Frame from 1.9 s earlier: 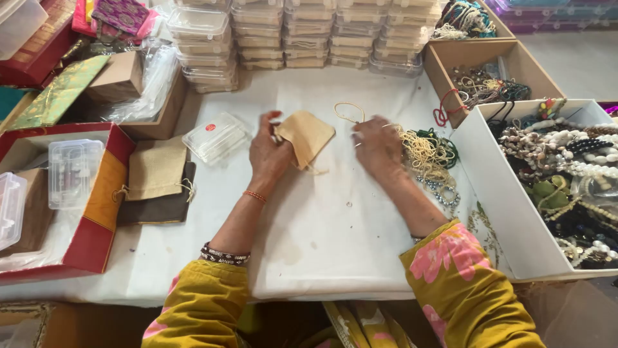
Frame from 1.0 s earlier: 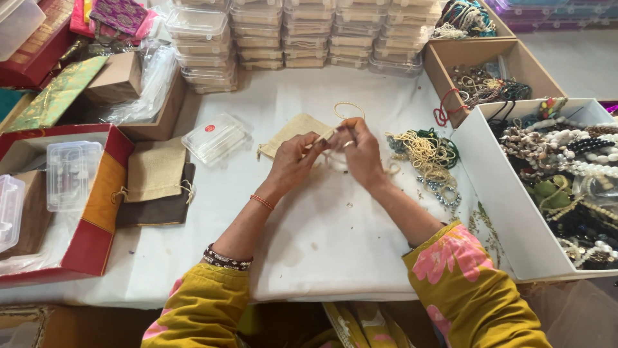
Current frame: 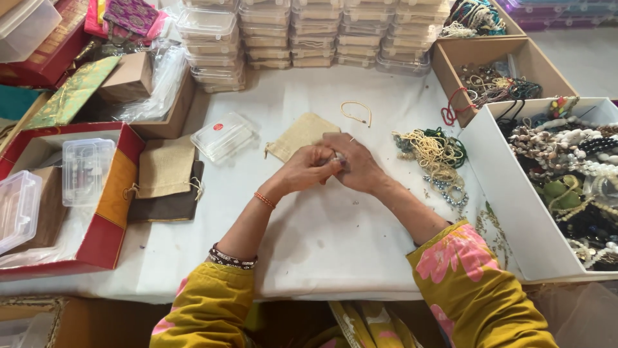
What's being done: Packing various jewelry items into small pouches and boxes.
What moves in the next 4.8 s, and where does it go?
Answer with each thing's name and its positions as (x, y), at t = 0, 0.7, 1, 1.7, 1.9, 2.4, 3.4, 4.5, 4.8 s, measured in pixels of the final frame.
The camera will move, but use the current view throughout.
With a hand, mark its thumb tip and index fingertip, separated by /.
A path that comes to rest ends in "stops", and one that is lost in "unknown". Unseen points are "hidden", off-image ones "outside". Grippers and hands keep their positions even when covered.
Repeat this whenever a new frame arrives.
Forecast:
cream bead necklace: (338, 159) (344, 109) (332, 136) (341, 129) (308, 119) (335, 144) (329, 143) (327, 150) (341, 144)
left hand: (342, 163)/(329, 176) (259, 103)/(267, 121) (280, 111)/(290, 114) (309, 124)/(321, 133) (284, 111)/(294, 98) (329, 145)/(342, 150) (324, 142)/(325, 156) (319, 143)/(316, 149) (273, 152)/(282, 152)
right hand: (334, 166)/(323, 135) (434, 95)/(417, 98) (370, 116)/(351, 122) (383, 129)/(371, 118) (342, 144)/(339, 141) (346, 131)/(343, 126) (330, 145)/(331, 138) (327, 151)/(320, 144) (342, 138)/(335, 131)

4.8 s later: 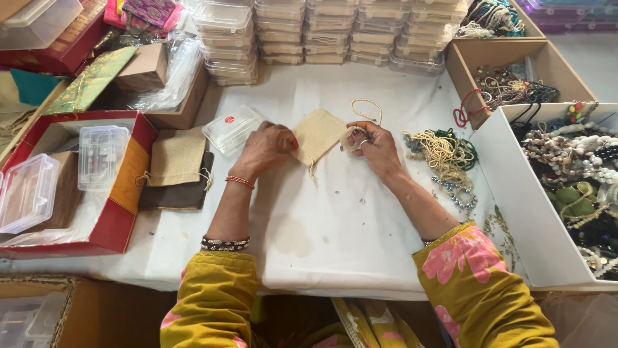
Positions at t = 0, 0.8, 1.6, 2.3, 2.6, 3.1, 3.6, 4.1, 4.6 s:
beige drawstring pouch: (315, 136) (331, 128) stops
cream bead necklace: (352, 140) (351, 139) (353, 140) (341, 150) (340, 149) (339, 152) (330, 147) (332, 144) (335, 152)
left hand: (284, 146)/(294, 146) (334, 154)/(328, 152) (310, 138)/(320, 133) (339, 161)/(335, 146) (335, 160)/(333, 145) (338, 158)/(338, 145) (324, 143)/(321, 118) (330, 149)/(330, 124) (330, 145)/(325, 120)
right hand: (354, 134)/(347, 127) (357, 137)/(348, 128) (353, 138)/(347, 131) (345, 146)/(342, 131) (347, 150)/(339, 134) (343, 147)/(339, 136) (323, 174)/(331, 162) (338, 148)/(341, 138) (341, 149)/(345, 144)

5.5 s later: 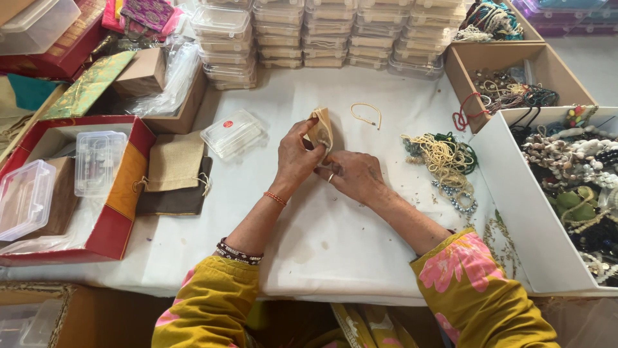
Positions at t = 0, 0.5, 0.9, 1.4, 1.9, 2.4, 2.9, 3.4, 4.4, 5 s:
beige drawstring pouch: (322, 130) (321, 128) (330, 128) (329, 126) (332, 126) (336, 152) (331, 143) (345, 134) (345, 144) (328, 137)
left hand: (322, 146)/(317, 117) (318, 148)/(314, 119) (335, 156)/(333, 131) (333, 164)/(339, 134) (334, 157)/(340, 135) (320, 141)/(335, 131) (312, 136)/(318, 117) (337, 139)/(343, 133) (327, 135)/(331, 138) (301, 132)/(310, 125)
right hand: (319, 172)/(328, 166) (327, 156)/(326, 150) (334, 153)/(332, 141) (332, 159)/(330, 153) (339, 152)/(341, 147) (354, 140)/(355, 121) (344, 148)/(344, 140) (359, 131)/(354, 124) (353, 142)/(348, 130) (332, 160)/(334, 135)

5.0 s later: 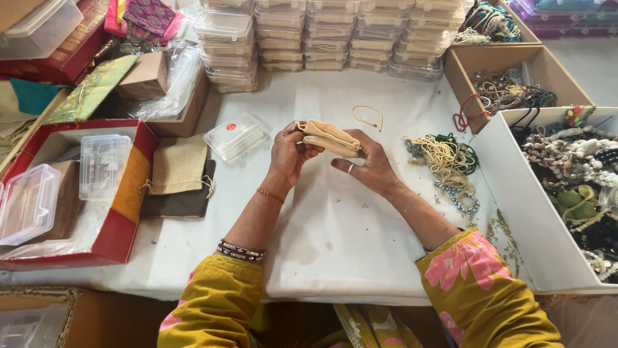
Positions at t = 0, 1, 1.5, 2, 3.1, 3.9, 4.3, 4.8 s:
beige drawstring pouch: (329, 139) (333, 146) (332, 151) (336, 148) (350, 131) (359, 125) (367, 116) (326, 150)
clear plastic box with red sticker: (237, 137) (237, 137) (237, 137) (237, 137) (253, 131) (328, 149) (324, 147) (326, 153)
left hand: (302, 134)/(311, 127) (329, 137)/(326, 135) (321, 132)/(330, 140) (335, 146)/(335, 141) (263, 143)/(237, 117) (326, 150)/(315, 130) (299, 123)/(305, 131) (303, 126)/(310, 133)
right hand: (333, 162)/(335, 137) (339, 153)/(344, 138) (343, 147)/(349, 140) (339, 155)/(345, 128) (354, 135)/(359, 130) (362, 131)/(369, 128) (371, 122)/(376, 119) (339, 150)/(338, 143)

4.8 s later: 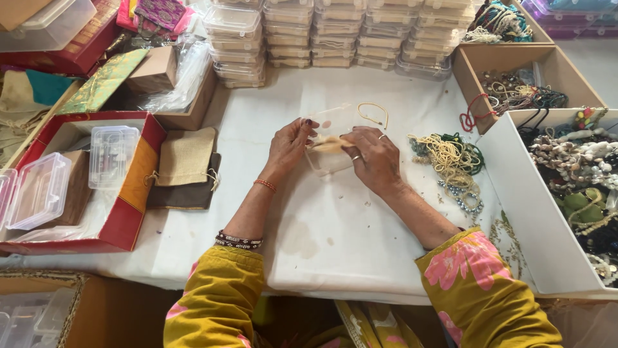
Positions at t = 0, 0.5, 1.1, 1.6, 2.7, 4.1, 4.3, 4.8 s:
beige drawstring pouch: (333, 145) (331, 165) (332, 165) (328, 167) (330, 152) (330, 152) (330, 152) (338, 154)
left hand: (310, 121)/(317, 128) (317, 126)/(329, 131) (327, 149)/(328, 132) (327, 142)/(330, 141) (315, 124)/(318, 119) (319, 133)/(322, 121) (306, 136)/(318, 126) (331, 181)/(342, 144)
right hand: (346, 145)/(345, 138) (340, 157)/(338, 150) (346, 150)/(346, 145) (339, 161)/(342, 158) (368, 131)/(368, 123) (354, 141)/(355, 138) (345, 148)/(349, 145) (375, 119)/(364, 130)

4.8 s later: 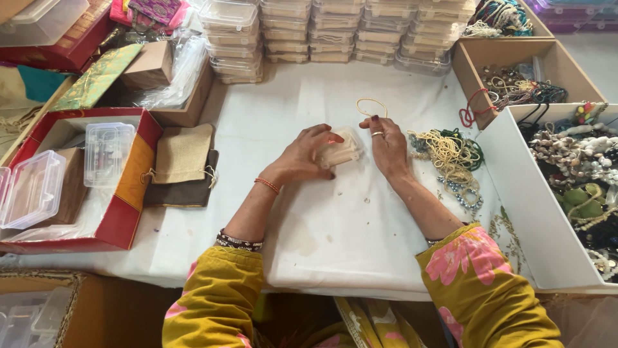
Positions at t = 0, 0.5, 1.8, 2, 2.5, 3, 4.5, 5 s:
beige drawstring pouch: (337, 151) (334, 132) (342, 129) (340, 125) (308, 108) (255, 50) (226, 1) (226, 1)
clear plastic box with red sticker: (337, 150) (334, 131) (342, 128) (340, 124) (308, 108) (255, 49) (226, 0) (226, 0)
left hand: (331, 179)/(342, 141) (328, 133)/(330, 125) (318, 118)/(311, 102) (311, 114)/(301, 111) (288, 109)/(279, 106) (229, 49)/(221, 52) (299, 93)/(298, 89) (334, 151)/(329, 127)
right hand: (374, 116)/(363, 127) (346, 143)/(350, 117) (355, 131)/(360, 113) (354, 134)/(360, 116) (341, 154)/(341, 129) (341, 161)/(339, 142) (339, 157)/(340, 145) (369, 128)/(368, 120)

